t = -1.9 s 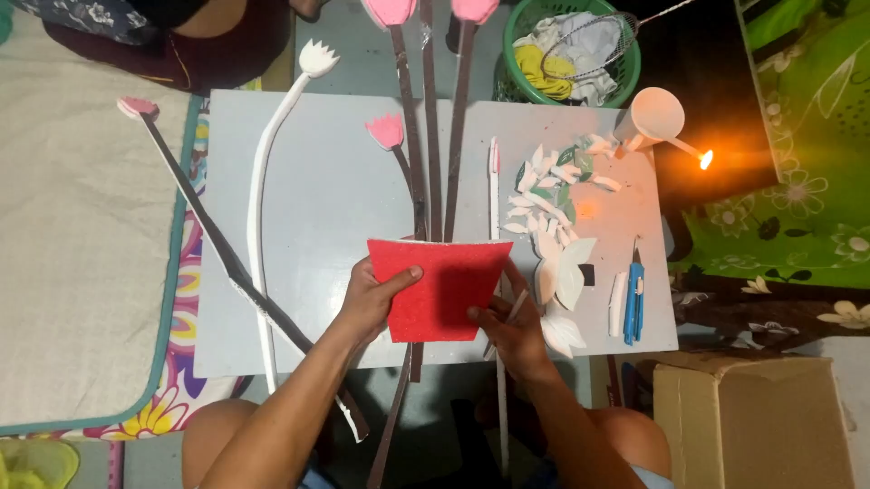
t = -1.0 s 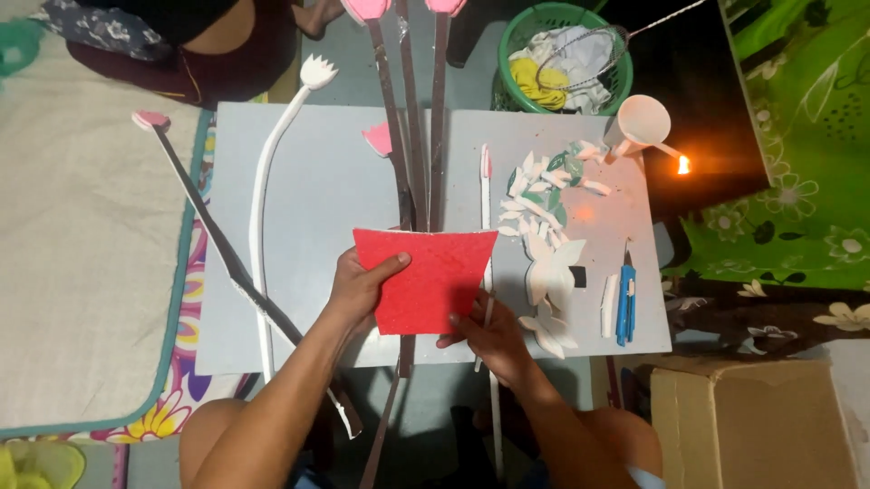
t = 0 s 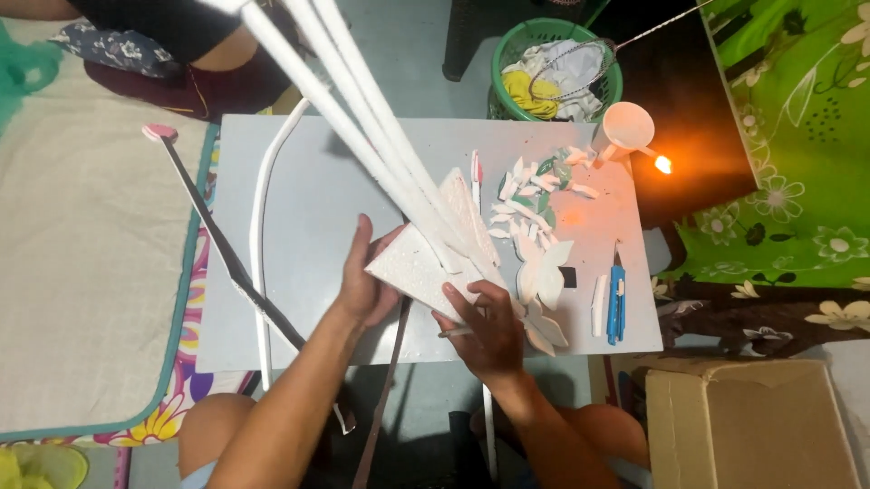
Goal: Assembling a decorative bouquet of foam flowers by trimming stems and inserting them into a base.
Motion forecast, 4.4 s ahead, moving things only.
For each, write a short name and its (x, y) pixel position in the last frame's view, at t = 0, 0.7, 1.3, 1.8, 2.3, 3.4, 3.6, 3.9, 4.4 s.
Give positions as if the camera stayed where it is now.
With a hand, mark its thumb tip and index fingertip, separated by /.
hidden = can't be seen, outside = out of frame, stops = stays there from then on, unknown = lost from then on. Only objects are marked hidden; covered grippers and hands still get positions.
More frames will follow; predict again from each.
red foam pot with three flowers: (442, 258) (436, 261) (434, 307) (454, 294) (442, 296) (428, 294) stops
thin glue stick: (459, 331) (452, 336) (496, 293) (515, 282) (495, 281) (476, 284) (476, 276) (464, 279) (503, 280)
left hand: (353, 218)/(428, 222) (432, 235)/(416, 228) (443, 276)/(433, 260) (417, 300)/(399, 285) (386, 286)/(377, 274) (446, 338)/(449, 293) (446, 342)/(447, 295) (446, 350)/(447, 296) (452, 357)/(447, 294)
right hand: (438, 313)/(446, 289) (434, 321)/(442, 292) (472, 302)/(494, 253) (492, 286)/(519, 241) (484, 288)/(500, 244) (474, 295)/(470, 281) (483, 290)/(468, 283) (472, 296)/(461, 283) (515, 283)/(504, 266)

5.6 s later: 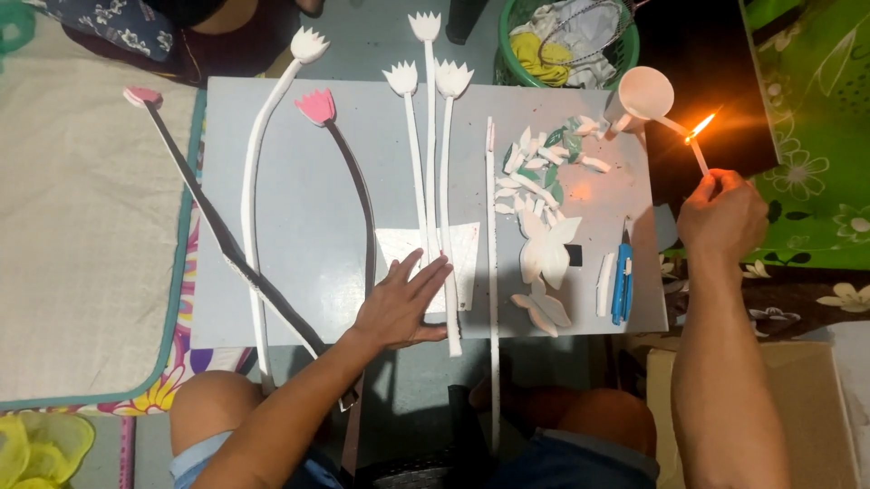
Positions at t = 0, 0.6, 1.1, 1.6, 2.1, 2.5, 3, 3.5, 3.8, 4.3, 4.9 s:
thin glue stick: (700, 159) (575, 223) (471, 276) (465, 276) (462, 280) (460, 282) (458, 284) (462, 298) (519, 274) (594, 242) (586, 252)
left hand: (453, 333)/(447, 265) (451, 332)/(445, 266) (452, 330)/(448, 264) (453, 329)/(450, 263) (452, 332)/(450, 265) (452, 332)/(450, 266) (450, 333)/(448, 266) (450, 333)/(449, 266) (451, 336)/(451, 269) (435, 324)/(453, 270) (435, 319)/(451, 267)
right hand: (711, 184)/(711, 180) (667, 206)/(669, 195) (525, 268)/(522, 256) (477, 287)/(469, 276) (472, 289)/(468, 281) (473, 295)/(467, 284) (474, 299)/(468, 290) (480, 321)/(472, 295) (537, 280)/(532, 308) (591, 264)/(606, 250) (466, 307)/(462, 295)

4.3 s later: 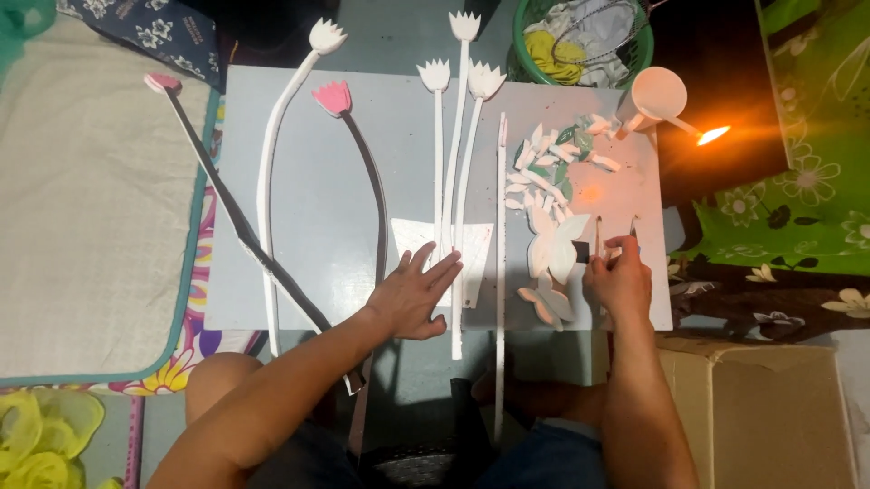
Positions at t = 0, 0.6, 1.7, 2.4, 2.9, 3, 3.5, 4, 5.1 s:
red foam pot with three flowers: (440, 262) (440, 262) (440, 262) (429, 258) (429, 256) (420, 251) (416, 241) (416, 233) (414, 226)
blue utility knife: (626, 276) (626, 276) (626, 276) (626, 276) (626, 276) (631, 278) (645, 284) (644, 287) (440, 266)
left hand: (439, 318)/(457, 264) (439, 312)/(455, 262) (445, 275)/(445, 241) (426, 251)/(412, 238) (435, 255)/(415, 244) (427, 249)/(407, 240) (421, 241)/(406, 228) (418, 240)/(405, 229) (425, 234)/(410, 226)
right hand: (594, 262)/(608, 248) (470, 300)/(466, 289) (474, 274)/(488, 258) (459, 264)/(500, 229) (519, 233)/(532, 207) (613, 227)/(617, 216) (645, 277)/(663, 275) (643, 283)/(664, 282) (446, 287)/(456, 262)

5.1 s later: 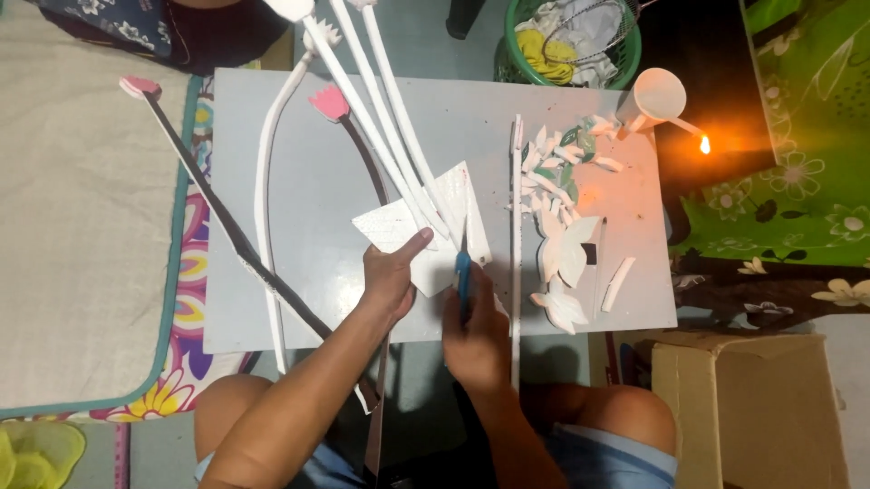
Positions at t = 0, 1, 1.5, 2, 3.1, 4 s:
red foam pot with three flowers: (427, 231) (422, 232) (418, 231) (416, 227) (428, 242) (438, 250)
blue utility knife: (464, 272) (455, 269) (447, 271) (443, 316) (472, 259) (553, 252)
left hand: (429, 238)/(410, 229) (426, 239)/(407, 237) (424, 237)/(405, 234) (415, 233)/(405, 236) (436, 246)/(416, 236) (439, 251)/(422, 242)
right hand: (459, 291)/(467, 266) (450, 283)/(460, 262) (443, 292)/(448, 274) (429, 330)/(438, 312) (460, 279)/(461, 233) (535, 276)/(540, 235)

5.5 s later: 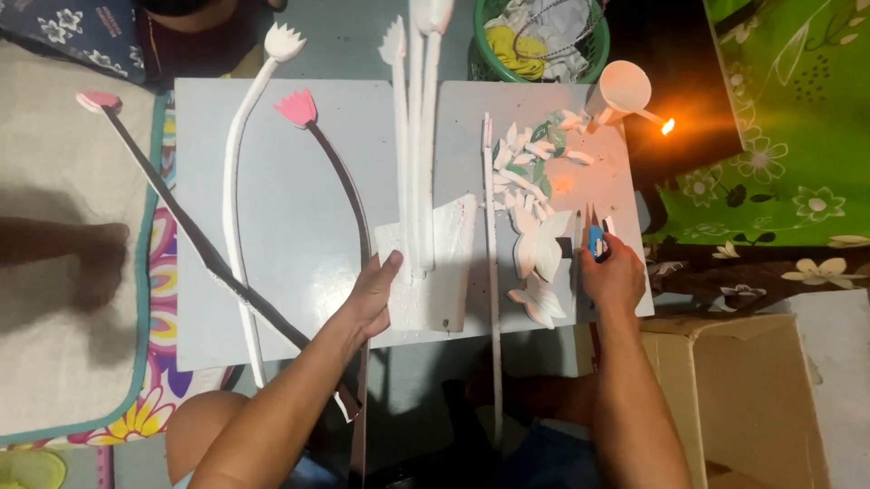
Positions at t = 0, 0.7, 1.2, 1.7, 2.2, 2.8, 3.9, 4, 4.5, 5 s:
red foam pot with three flowers: (424, 266) (411, 315) (436, 286) (432, 284) (430, 286) (416, 282) (424, 298) (424, 298) (426, 302) (426, 306)
blue utility knife: (597, 242) (582, 271) stops
brown and white foam stem offcut: (609, 228) (611, 261) stops
left hand: (389, 254)/(397, 254) (384, 283)/(433, 257) (353, 227)/(419, 237) (410, 277)/(409, 261) (414, 280)/(408, 265) (404, 275)/(396, 265) (408, 290)/(405, 265) (407, 292)/(403, 267) stops
right hand: (584, 252)/(603, 238) (439, 283)/(432, 263) (481, 262)/(479, 245) (449, 280)/(459, 253) (448, 276)/(457, 256) (504, 272)/(512, 274) (460, 263)/(453, 254) (460, 263)/(452, 254) (459, 258)/(451, 260) (471, 249)/(460, 263)

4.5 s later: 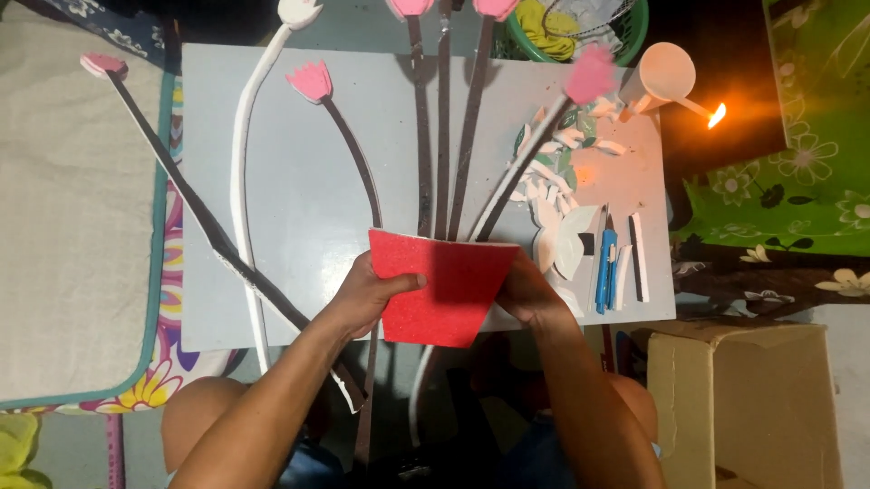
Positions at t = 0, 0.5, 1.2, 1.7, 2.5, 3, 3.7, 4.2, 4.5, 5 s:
pink foam flower on a long stem: (503, 194) (500, 194) (502, 184) (502, 185) (499, 188) (500, 185) (498, 185) (493, 188) (493, 187) (486, 175)
right hand: (477, 245)/(468, 247) (489, 236)/(477, 251) (485, 245)/(476, 262) (484, 248)/(476, 262) (488, 249)/(478, 260) (490, 253)/(479, 262) (491, 257)/(479, 265) (491, 257)/(478, 264) (493, 258)/(479, 264) (544, 246)/(484, 250)

